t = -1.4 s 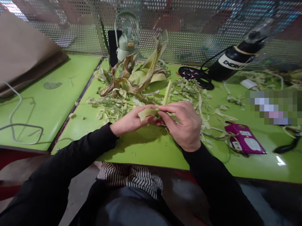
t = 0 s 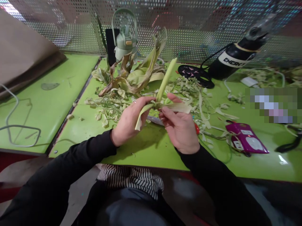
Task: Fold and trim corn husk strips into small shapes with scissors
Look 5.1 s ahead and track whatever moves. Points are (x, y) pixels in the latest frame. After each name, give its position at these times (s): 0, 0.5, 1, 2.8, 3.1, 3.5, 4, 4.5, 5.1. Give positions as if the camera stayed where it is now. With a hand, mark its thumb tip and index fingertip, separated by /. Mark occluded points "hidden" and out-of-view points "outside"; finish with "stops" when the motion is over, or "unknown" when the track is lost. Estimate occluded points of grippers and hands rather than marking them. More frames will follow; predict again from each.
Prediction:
folded corn husk strips: (157, 105) (164, 110) (151, 114) (159, 125) (158, 119) (155, 112) (156, 114) (154, 109) (158, 110)
left hand: (150, 107)/(155, 102) (161, 112)/(157, 120) (162, 122)/(160, 122) (159, 121)/(162, 131) (156, 116)/(155, 127) (154, 116)/(158, 112) (154, 117)/(154, 119) (151, 112)/(151, 114) (156, 112)/(152, 118)
right hand: (162, 106)/(165, 95) (171, 100)/(170, 100) (155, 109)/(156, 107) (165, 105)/(164, 111) (168, 102)/(159, 107) (156, 115)/(158, 116) (157, 116)/(158, 120) (156, 111)/(159, 121) (160, 108)/(159, 111)

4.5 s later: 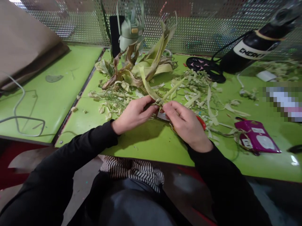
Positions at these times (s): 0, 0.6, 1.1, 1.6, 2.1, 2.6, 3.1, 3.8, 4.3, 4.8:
folded corn husk strips: (159, 103) (164, 103) (160, 105) (160, 112) (164, 119) (164, 115) (155, 97) (163, 101) (167, 111) (156, 97)
left hand: (157, 105)/(156, 108) (162, 105)/(157, 112) (163, 109)/(164, 103) (167, 113)/(159, 119) (168, 115)/(170, 129) (167, 112)/(164, 126) (156, 98)/(161, 103) (161, 102)/(164, 107) (167, 107)/(162, 120) (156, 98)/(157, 93)
right hand: (162, 104)/(165, 115) (166, 101)/(165, 104) (164, 101)/(164, 102) (183, 92)/(167, 99) (155, 106)/(154, 109) (154, 94)/(151, 99) (156, 106)/(159, 95) (165, 94)/(165, 98) (169, 92)/(165, 99) (151, 109)/(156, 117)

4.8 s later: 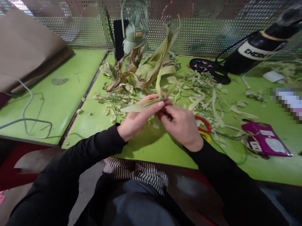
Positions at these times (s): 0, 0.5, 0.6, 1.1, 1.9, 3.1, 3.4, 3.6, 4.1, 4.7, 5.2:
folded corn husk strips: (162, 100) (164, 105) (161, 103) (167, 105) (175, 122) (172, 127) (172, 123) (167, 109) (174, 118) (167, 106) (168, 109)
left hand: (162, 101)/(163, 96) (168, 106)/(169, 102) (163, 101)/(166, 98) (167, 110)/(166, 106) (180, 130)/(167, 128) (175, 123)/(165, 134) (172, 117)/(173, 127) (167, 112)/(172, 103) (174, 117)/(171, 116) (168, 110)/(167, 102) (171, 115)/(170, 106)
right hand: (156, 112)/(162, 119) (155, 127)/(170, 135) (155, 122)/(170, 132) (180, 99)/(174, 100) (204, 101)/(191, 113) (181, 97)/(182, 117) (194, 90)/(175, 109) (200, 93)/(179, 106) (193, 97)/(192, 103) (170, 109)/(167, 109) (173, 110)/(172, 116)

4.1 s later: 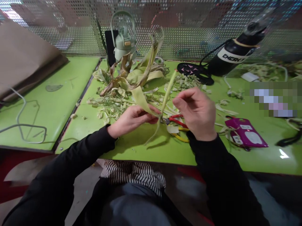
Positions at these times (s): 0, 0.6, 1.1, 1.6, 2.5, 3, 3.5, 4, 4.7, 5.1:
folded corn husk strips: (160, 117) (155, 106) (155, 109) (154, 120) (162, 126) (162, 130) (155, 108) (160, 119) (156, 111) (155, 110)
left hand: (159, 116)/(159, 115) (156, 110)/(155, 103) (158, 114)/(157, 107) (159, 123)/(158, 119) (156, 127)/(168, 122) (157, 128)/(170, 126) (154, 109)/(154, 105) (158, 122)/(163, 118) (156, 115)/(157, 110) (153, 111)/(155, 109)
right hand: (174, 97)/(175, 103) (157, 109)/(156, 110) (160, 110)/(160, 115) (161, 120)/(164, 130) (166, 146)/(161, 147) (158, 152)/(154, 161) (177, 112)/(173, 93) (166, 115)/(169, 121) (172, 111)/(170, 104) (157, 118)/(157, 125)

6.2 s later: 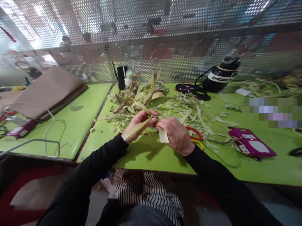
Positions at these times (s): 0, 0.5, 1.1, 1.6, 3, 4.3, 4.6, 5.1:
folded corn husk strips: (156, 117) (157, 117) (156, 120) (158, 118) (164, 115) (163, 113) (164, 113) (165, 114)
left hand: (157, 119)/(156, 115) (155, 118)/(156, 115) (158, 120)/(153, 117) (160, 123)/(156, 117) (166, 115)/(165, 117) (162, 112)/(164, 115) (166, 115)/(165, 115) (165, 115)/(164, 113)
right hand: (158, 128)/(154, 125) (161, 117)/(160, 115) (159, 118)/(158, 117) (158, 118)/(158, 120) (163, 112)/(163, 114) (166, 107)/(167, 111) (165, 112)/(166, 115) (166, 112)/(168, 116)

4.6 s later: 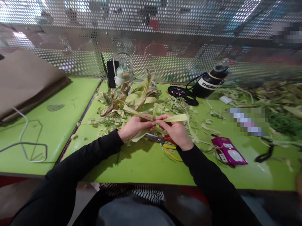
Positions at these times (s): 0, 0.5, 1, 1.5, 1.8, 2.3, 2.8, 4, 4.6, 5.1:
folded corn husk strips: (155, 120) (156, 122) (154, 117) (156, 119) (164, 120) (161, 118) (165, 123) (156, 120) (154, 113) (154, 122)
left hand: (156, 123)/(155, 122) (156, 123)/(155, 120) (154, 117)/(155, 112) (158, 122)/(156, 119) (163, 127)/(165, 119) (160, 121)/(158, 116) (161, 124)/(163, 118) (157, 123)/(157, 118) (152, 115)/(150, 111) (153, 126)/(152, 125)
right hand: (156, 120)/(156, 121) (157, 121)/(159, 124) (153, 123)/(154, 124) (156, 122)/(158, 123) (164, 122)/(163, 125) (164, 118)/(162, 120) (165, 115)/(164, 118) (160, 121)/(161, 122) (160, 118)/(158, 117) (156, 124)/(155, 122)

